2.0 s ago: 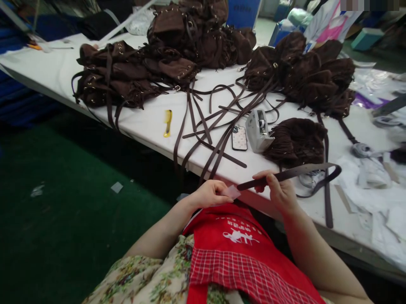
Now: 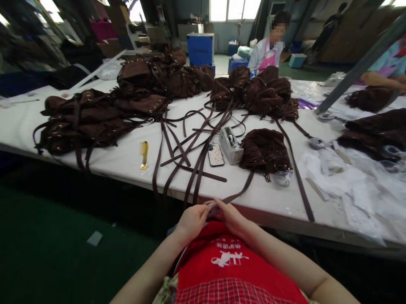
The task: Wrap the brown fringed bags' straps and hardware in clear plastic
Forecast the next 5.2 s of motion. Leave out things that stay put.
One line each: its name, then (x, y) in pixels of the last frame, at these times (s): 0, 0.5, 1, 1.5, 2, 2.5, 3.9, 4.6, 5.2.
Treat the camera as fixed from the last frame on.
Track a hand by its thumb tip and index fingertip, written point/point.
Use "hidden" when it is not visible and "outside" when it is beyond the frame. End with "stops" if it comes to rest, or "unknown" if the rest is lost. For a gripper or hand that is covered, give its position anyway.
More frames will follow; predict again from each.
brown strap of fringed bag: (230, 199) (225, 183) (228, 186) (197, 191) (194, 203) (217, 190) (224, 190) (240, 170) (216, 195)
clear plastic strap sleeve: (212, 208) (217, 201) (215, 197) (162, 211) (168, 229) (207, 197) (217, 194) (239, 170) (218, 193)
left hand: (210, 207)/(210, 218) (215, 200)/(215, 214) (211, 196)/(209, 208) (162, 212)/(164, 219) (167, 230)/(170, 242) (207, 197)/(208, 209) (213, 196)/(214, 194) (237, 171)/(237, 172) (202, 208)/(196, 200)
right hand: (218, 197)/(210, 204) (221, 191)/(223, 192) (260, 156)/(255, 150) (260, 166)/(260, 161) (204, 191)/(201, 196) (208, 193)/(209, 208) (229, 189)/(228, 189) (258, 165)/(252, 159) (259, 168)/(254, 167)

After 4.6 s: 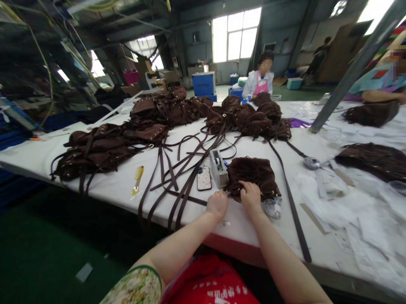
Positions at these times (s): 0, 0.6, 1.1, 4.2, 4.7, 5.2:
brown strap of fringed bag: (226, 195) (197, 225) (195, 241) (184, 265) (192, 288) (180, 280)
clear plastic strap sleeve: (225, 195) (200, 222) (199, 237) (184, 265) (192, 288) (180, 280)
left hand: (222, 197)/(224, 198) (180, 239)/(176, 230) (192, 246)/(189, 254) (245, 288)/(240, 283) (195, 301)/(195, 280) (176, 288)/(182, 289)
right hand: (245, 189)/(239, 183) (238, 195)/(235, 193) (198, 253)/(198, 258) (254, 297)/outside unknown

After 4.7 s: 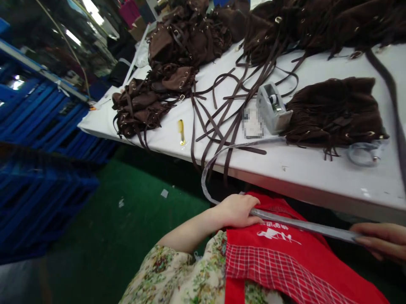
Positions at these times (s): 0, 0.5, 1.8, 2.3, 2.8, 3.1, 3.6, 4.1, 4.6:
brown strap of fringed bag: (257, 213) (243, 206) (215, 198) (253, 191) (219, 195) (210, 200) (220, 192) (219, 191) (210, 196)
clear plastic strap sleeve: (257, 213) (243, 206) (215, 198) (253, 191) (219, 195) (209, 199) (215, 194) (215, 192) (207, 195)
left hand: (263, 221)/(257, 208) (243, 211)/(246, 211) (274, 181)/(273, 191) (257, 194)/(256, 202) (225, 200)/(223, 192) (270, 185)/(265, 167) (288, 174)/(285, 162) (288, 166)/(287, 165) (285, 183)/(283, 183)

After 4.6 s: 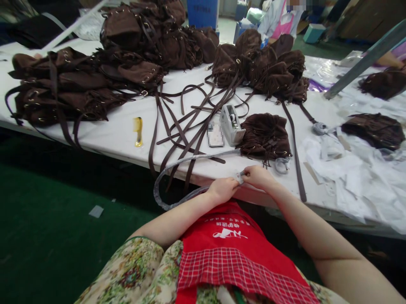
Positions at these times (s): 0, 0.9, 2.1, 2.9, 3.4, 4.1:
brown strap of fringed bag: (168, 207) (166, 191) (171, 184) (239, 170) (233, 173) (233, 176)
clear plastic strap sleeve: (165, 206) (165, 186) (171, 184) (182, 168) (188, 163) (189, 163)
left hand: (239, 189)/(238, 188) (243, 177)/(239, 177) (241, 176)/(239, 176) (238, 178)/(237, 176) (233, 177)/(233, 175) (232, 179)/(233, 175)
right hand: (244, 178)/(245, 179) (247, 172)/(246, 171) (242, 172)/(242, 171) (240, 172)/(240, 170) (237, 173)/(235, 171) (237, 175)/(234, 171)

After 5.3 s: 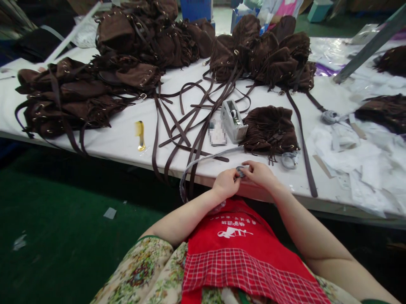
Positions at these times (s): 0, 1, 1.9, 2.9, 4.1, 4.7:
brown strap of fringed bag: (240, 171) (242, 170) (243, 174) (253, 171) (265, 171) (263, 177)
clear plastic strap sleeve: (193, 163) (195, 163) (190, 156) (223, 187) (209, 169) (210, 159)
left hand: (240, 179)/(241, 178) (239, 179)/(240, 177) (233, 179)/(236, 170) (212, 178)/(208, 169) (253, 191)/(257, 189) (257, 180)/(261, 175)
right hand: (242, 170)/(241, 165) (243, 172)/(242, 167) (247, 171)/(239, 170) (255, 168)/(252, 166) (268, 169)/(263, 166) (263, 172)/(257, 169)

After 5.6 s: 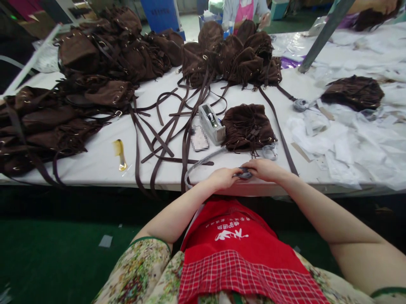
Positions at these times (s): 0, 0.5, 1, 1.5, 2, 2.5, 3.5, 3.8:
brown strap of fringed bag: (245, 174) (242, 168) (240, 171) (236, 174) (235, 170) (236, 177) (235, 174) (234, 173)
clear plastic strap sleeve: (195, 165) (202, 169) (201, 166) (202, 166) (207, 165) (208, 163) (232, 173) (233, 172)
left hand: (240, 178)/(242, 172) (243, 178)/(242, 174) (238, 178)/(236, 176) (232, 181)/(233, 175) (236, 183)/(234, 177) (229, 184)/(232, 178) (231, 183)/(232, 179) (232, 182)/(231, 179)
right hand: (249, 170)/(242, 168) (245, 169)/(244, 165) (240, 169)/(237, 165) (240, 170)/(234, 166) (238, 171)/(237, 166) (237, 173)/(231, 171) (237, 170)/(234, 166) (241, 167)/(237, 167)

